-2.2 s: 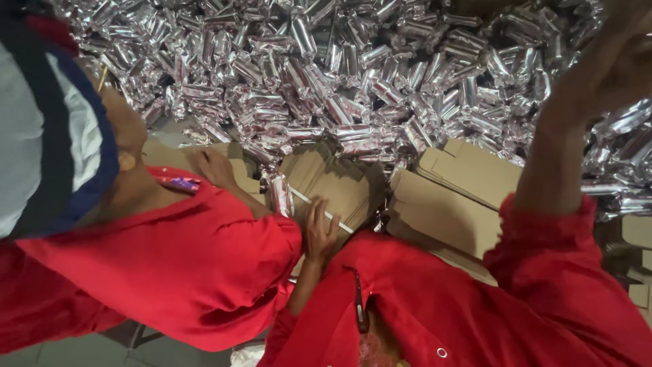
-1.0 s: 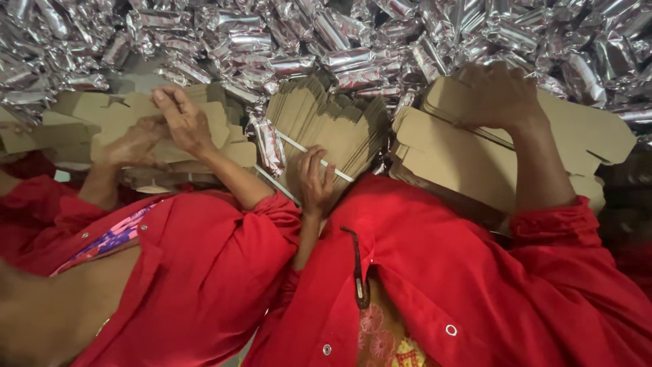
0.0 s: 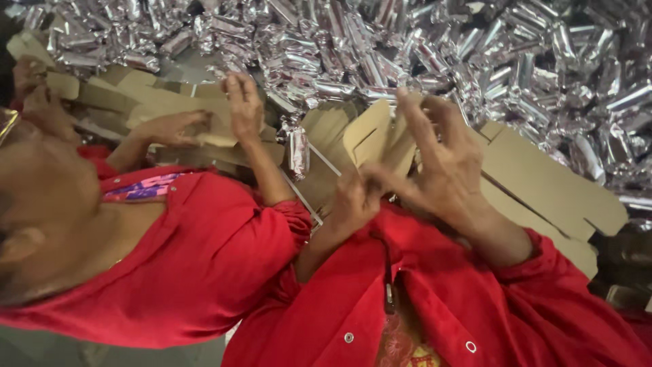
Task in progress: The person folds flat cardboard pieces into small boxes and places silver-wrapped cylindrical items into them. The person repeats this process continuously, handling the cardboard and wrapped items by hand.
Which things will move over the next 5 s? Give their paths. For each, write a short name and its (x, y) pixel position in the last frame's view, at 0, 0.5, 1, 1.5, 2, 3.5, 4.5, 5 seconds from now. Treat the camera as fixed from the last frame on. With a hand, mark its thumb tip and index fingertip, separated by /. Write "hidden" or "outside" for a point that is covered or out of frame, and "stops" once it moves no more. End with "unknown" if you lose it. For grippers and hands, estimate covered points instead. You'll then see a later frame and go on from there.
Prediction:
brown cardboard box: (379, 148) (382, 159) (385, 160) (402, 162) (391, 175) (380, 175) (383, 176) (376, 179)
left hand: (379, 179)/(379, 164) (368, 177)/(372, 153) (402, 185)/(365, 135) (399, 194)/(379, 146) (394, 195)/(379, 153) (392, 198)/(376, 147) (393, 199)/(377, 147) (391, 197)/(370, 142)
right hand: (367, 165)/(408, 91) (399, 155)/(407, 127) (418, 141)/(427, 132) (420, 151)/(406, 123) (410, 179)/(398, 145) (395, 166)/(394, 143) (400, 172)/(391, 151) (386, 178)/(385, 166)

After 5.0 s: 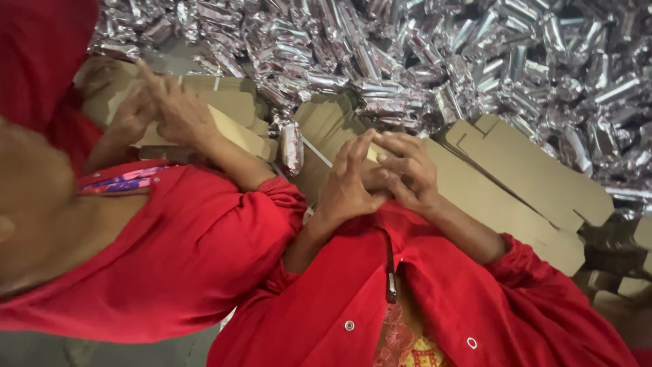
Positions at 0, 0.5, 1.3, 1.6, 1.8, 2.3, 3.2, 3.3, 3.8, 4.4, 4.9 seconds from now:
brown cardboard box: (377, 166) (464, 122) (367, 180) (365, 183) (367, 185) (368, 172) (368, 156) (368, 153) (368, 158) (376, 152) (379, 140)
silver-wrapped cylinders: hidden hidden hidden (376, 62) (418, 50) (421, 44) (385, 152) (418, 144) (377, 145) (377, 156) (371, 149)
left hand: (389, 189)/(369, 132) (372, 208)/(372, 148) (384, 201)/(376, 157) (383, 202)/(376, 158) (386, 203)/(379, 161) (386, 190)/(378, 149) (386, 175)/(372, 132) (386, 175)/(374, 132) (388, 173)/(378, 128) (387, 176)/(382, 127) (394, 163)/(356, 135)
right hand: (385, 169)/(384, 156) (510, 30)/(506, 33) (373, 100)/(362, 73) (385, 65)/(393, 40) (412, 19)/outside (413, 37)/(416, 21) (399, 164)/(391, 139) (401, 154)/(398, 136) (373, 171)/(386, 154) (405, 148)/(404, 128) (386, 143)/(377, 112)

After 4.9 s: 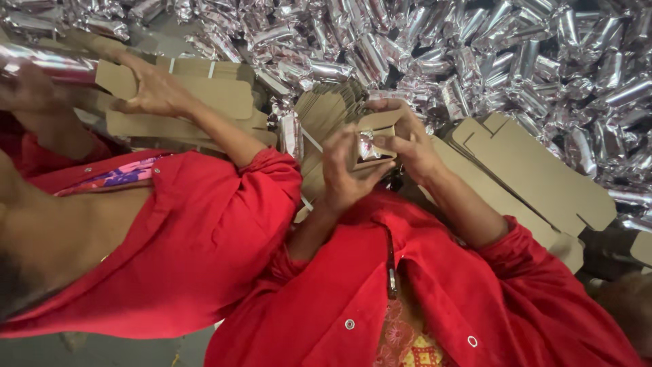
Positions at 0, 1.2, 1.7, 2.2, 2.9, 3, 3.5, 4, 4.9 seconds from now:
brown cardboard box: (377, 138) (367, 139) (534, 40) hidden hidden hidden hidden hidden hidden
brown cardboard box blank: hidden hidden hidden hidden (502, 213) (502, 216) (530, 159) (406, 120) (408, 131)
left hand: (392, 162)/(354, 133) (392, 165)/(342, 118) (354, 161)/(330, 131) (355, 167)/(345, 147) (359, 165)/(350, 145) (359, 166)/(351, 145) (391, 174)/(374, 129) (407, 169)/(371, 98) (401, 191)/(383, 111)
right hand: (384, 142)/(375, 109) (368, 155)/(367, 141) (361, 131)/(366, 117) unknown

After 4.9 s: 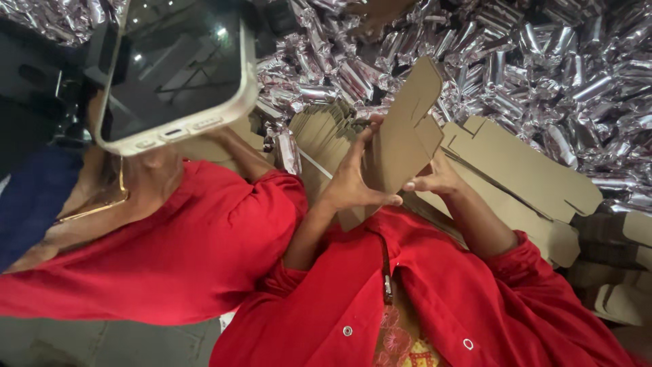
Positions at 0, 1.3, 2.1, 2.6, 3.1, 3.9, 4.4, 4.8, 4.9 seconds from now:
brown cardboard box blank: (397, 143) (388, 140) (378, 140) (361, 136) (353, 146) (354, 143) (330, 141) (325, 162) (325, 163)
flat brown cardboard blank: hidden hidden hidden hidden (364, 141) (378, 124) (572, 171) (488, 178) (481, 179)
left hand: (397, 201)/(374, 127) (394, 191)/(366, 124) (392, 168)/(359, 104) (378, 168)/(347, 96) (387, 161)/(334, 98) (388, 161)/(334, 97) (374, 160)/(299, 116) (380, 158)/(330, 117) (382, 159)/(334, 120)
right hand: (409, 185)/(387, 120) (402, 180)/(369, 119) (389, 180)/(381, 99) (376, 179)/(369, 101) (386, 143)/(378, 125) (412, 132)/(408, 133) (538, 101)/(538, 92) (495, 104)/(495, 92) (463, 120)/(459, 108)

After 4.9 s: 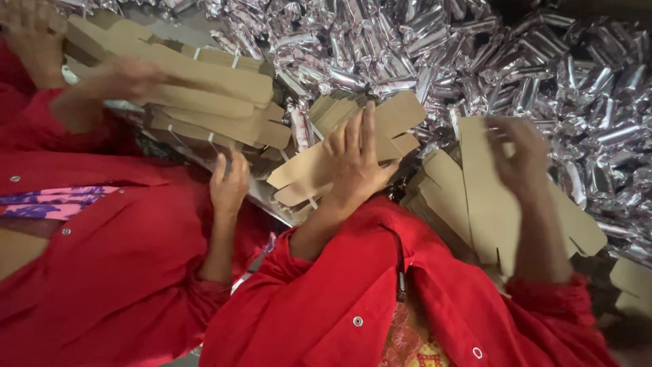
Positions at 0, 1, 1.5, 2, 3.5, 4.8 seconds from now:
brown cardboard box blank: (348, 150) (371, 162) (416, 158) (411, 167) (442, 190) (366, 172)
left hand: (402, 159)/(369, 108) (397, 172)/(377, 128) (408, 195)/(398, 139) (407, 191)/(404, 140) (409, 203)/(410, 152) (366, 199)/(366, 152)
right hand: (488, 137)/(488, 124) (416, 149)/(417, 145) (438, 142)/(418, 126) (422, 167)/(413, 138) (397, 123)/(397, 118) (392, 119)/(386, 97)

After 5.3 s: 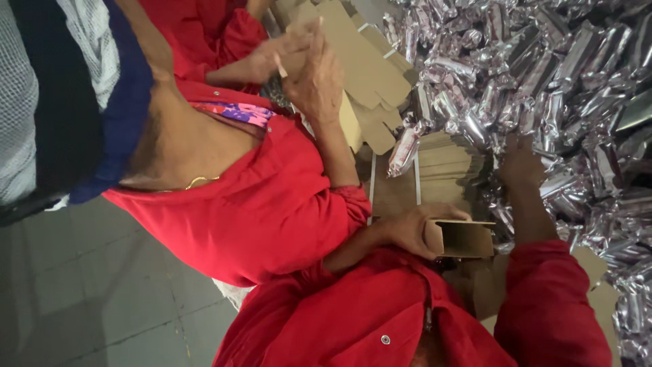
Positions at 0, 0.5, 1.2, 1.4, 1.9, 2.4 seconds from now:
brown cardboard box blank: (461, 238) (466, 237) (463, 271) (451, 276) (451, 272) (436, 254)
silver-wrapped cylinders: hidden (546, 158) (517, 342) (511, 347) (498, 339) (466, 311)
left hand: (435, 259)/(466, 219) (440, 257)/(464, 215) (445, 295)/(484, 260) (438, 303)/(477, 262) (436, 303)/(471, 258) (427, 288)/(456, 250)
right hand: (500, 167)/(509, 137) (524, 162)/(551, 140) (512, 355)/(539, 339) (505, 351)/(525, 345) (463, 337)/(480, 329) (435, 294)/(456, 300)

